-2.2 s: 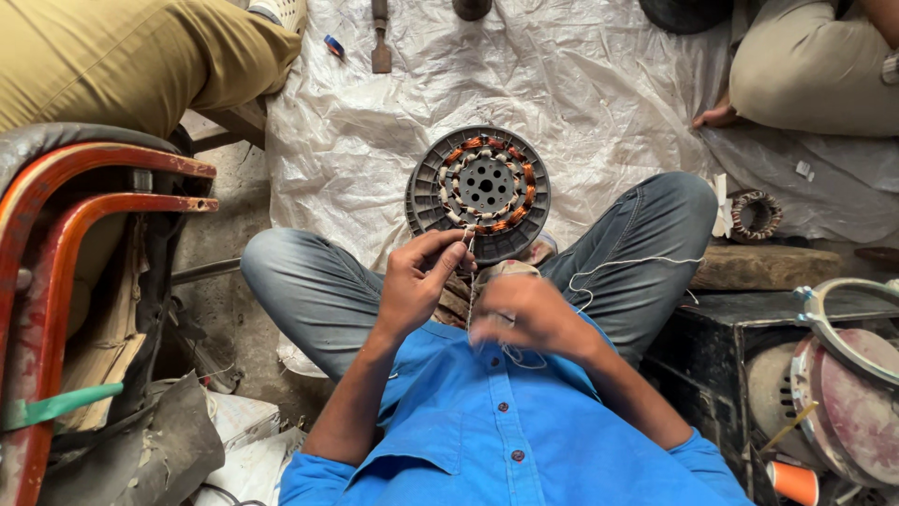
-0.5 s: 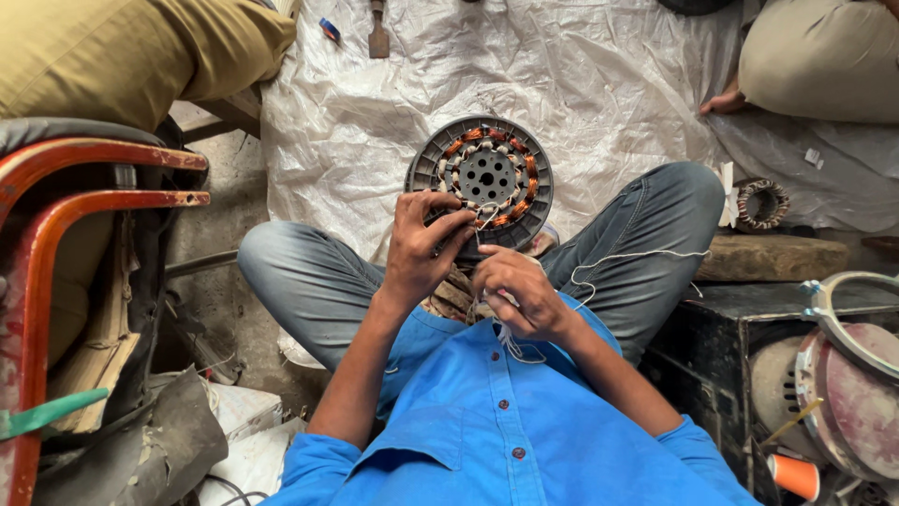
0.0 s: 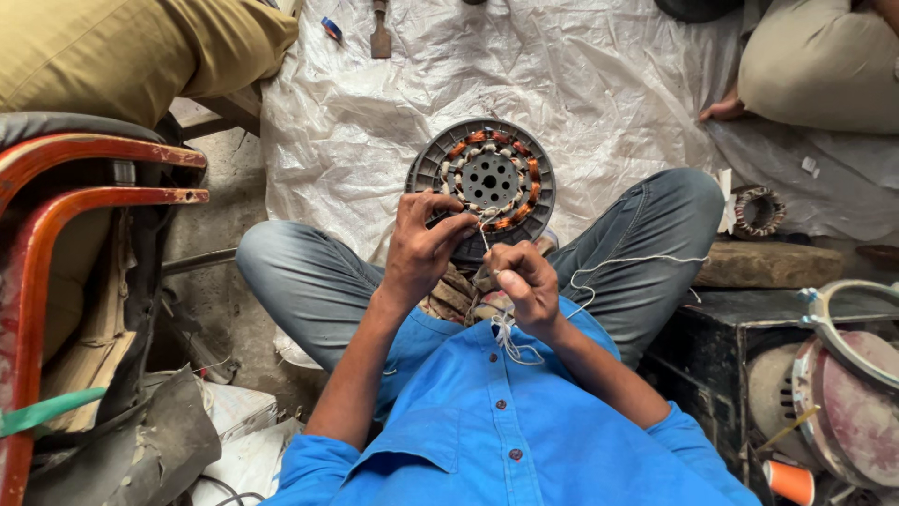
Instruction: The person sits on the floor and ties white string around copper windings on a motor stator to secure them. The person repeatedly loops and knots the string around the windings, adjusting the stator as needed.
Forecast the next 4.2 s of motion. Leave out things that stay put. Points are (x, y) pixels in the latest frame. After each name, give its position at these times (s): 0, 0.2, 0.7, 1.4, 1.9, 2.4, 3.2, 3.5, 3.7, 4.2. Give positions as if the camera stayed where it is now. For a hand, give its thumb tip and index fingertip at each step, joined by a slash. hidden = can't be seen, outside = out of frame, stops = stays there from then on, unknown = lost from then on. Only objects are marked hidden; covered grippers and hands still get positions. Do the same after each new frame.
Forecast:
white string: (487, 253) (472, 268) (474, 271) (463, 271) (470, 273) (471, 271) (465, 297) (497, 320) (512, 302) (508, 264)
left hand: (472, 232)/(473, 218) (473, 225)/(474, 211) (476, 237)/(484, 219) (471, 232)/(476, 216) (468, 229)/(475, 218) (471, 230)/(478, 215) (458, 232)/(472, 215) (488, 336)/(496, 314) (484, 311)/(483, 302) (444, 295)/(446, 288)
right hand: (503, 274)/(504, 276) (478, 309)/(472, 309) (489, 311)/(487, 314) (480, 320)/(477, 325) (502, 318)/(500, 323) (502, 318)/(500, 323) (465, 390)/(465, 385) (522, 339)/(517, 337) (548, 298)/(540, 295) (587, 231)/(594, 221)

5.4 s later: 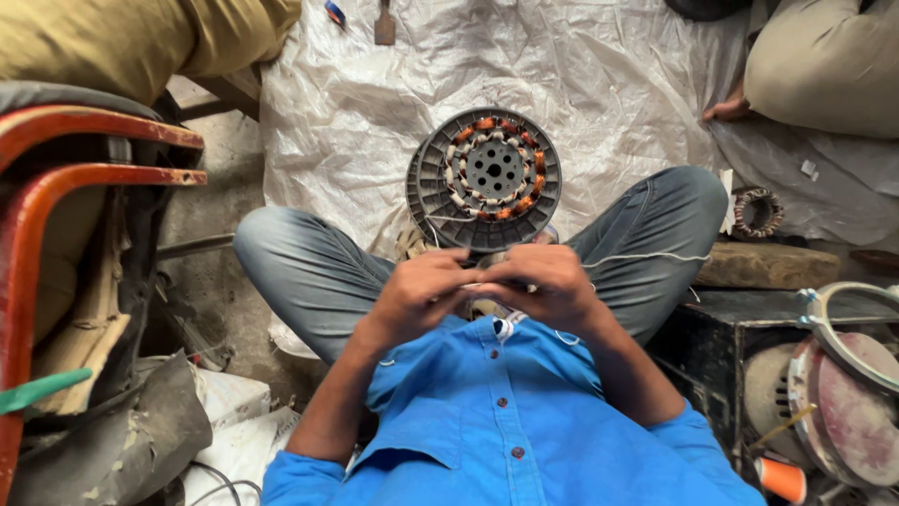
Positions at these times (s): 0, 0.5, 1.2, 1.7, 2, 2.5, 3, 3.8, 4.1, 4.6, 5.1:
white string: (478, 274) (477, 249) (476, 234) (444, 216) (452, 226) (477, 268) (467, 246) (480, 223) (483, 216) stops
left hand: (471, 296)/(482, 277) (393, 246)/(390, 217) (402, 243)/(392, 206) (280, 208)/(274, 200) (490, 287)/(489, 241) (439, 301)/(444, 305) (458, 272)/(455, 245) (469, 230)/(469, 230) (460, 230)/(455, 224) (461, 232)/(460, 228) (466, 234)/(462, 227)
right hand: (486, 296)/(491, 282) (512, 279)/(514, 268) (515, 273)/(517, 261) (559, 232)/(560, 221) (490, 277)/(491, 264) (549, 222)/(551, 206) (534, 249)/(532, 239) (511, 237)/(514, 230) (513, 215)/(521, 209) (516, 209)/(524, 206) (514, 201)/(521, 194)

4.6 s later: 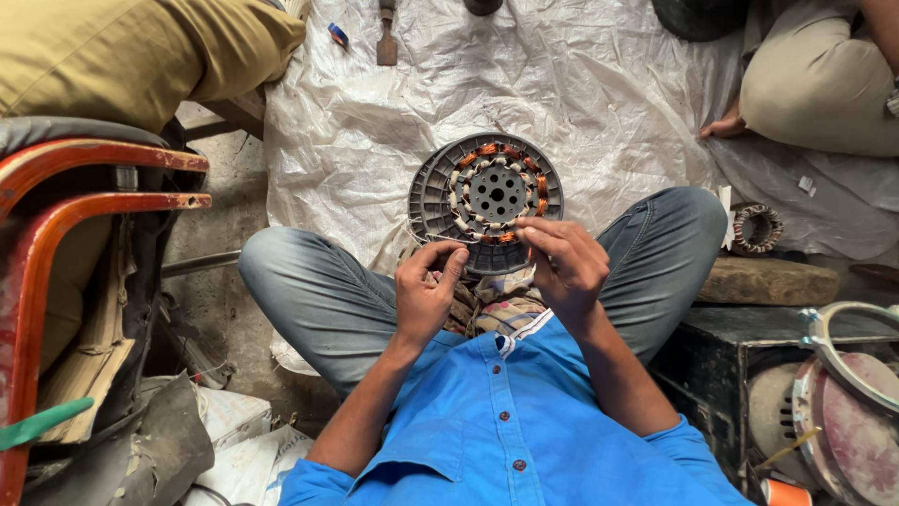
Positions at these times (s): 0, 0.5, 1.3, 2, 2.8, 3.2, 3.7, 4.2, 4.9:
white string: (485, 239) (485, 235) (466, 240) (456, 266) (482, 256) (548, 251) (494, 244) (476, 303) (473, 308)
left hand: (464, 253)/(462, 248) (469, 255)/(465, 247) (483, 261)/(480, 253) (481, 271)/(482, 264) (444, 255)/(470, 255) (460, 270)/(470, 265) (463, 288)/(472, 275) (453, 270)/(464, 262) (448, 270)/(459, 266)
right hand: (519, 232)/(527, 230) (517, 224)/(524, 218) (476, 298)/(483, 283) (482, 312)/(478, 298) (502, 315)/(495, 308) (721, 213)/(723, 210) (509, 266)/(527, 246) (493, 423)/(494, 402) (491, 394)/(492, 380)

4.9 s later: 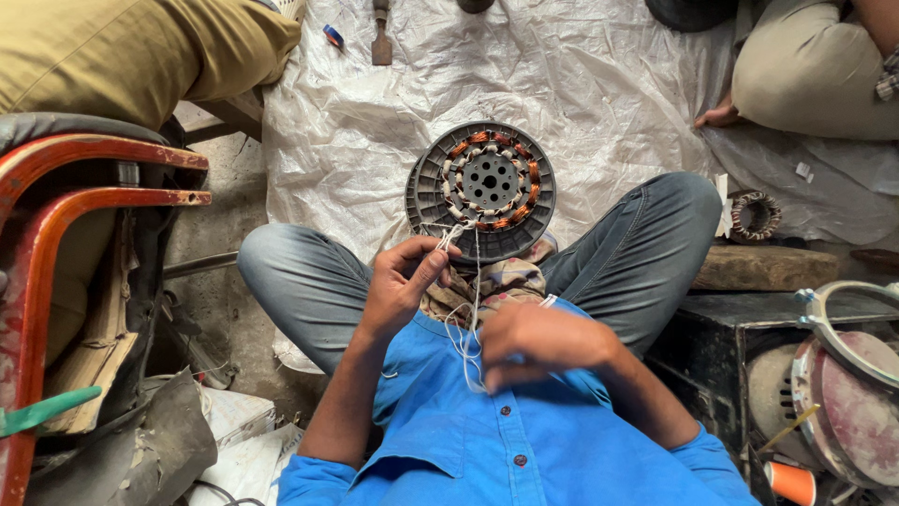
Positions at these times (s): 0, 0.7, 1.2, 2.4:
left hand: (444, 258)/(456, 255) (369, 418)/(415, 400) (405, 406)/(443, 380) (422, 325)/(464, 322)
right hand: (490, 380)/(490, 366) (489, 358)/(486, 352) (470, 254)/(478, 245) (469, 295)/(478, 277)

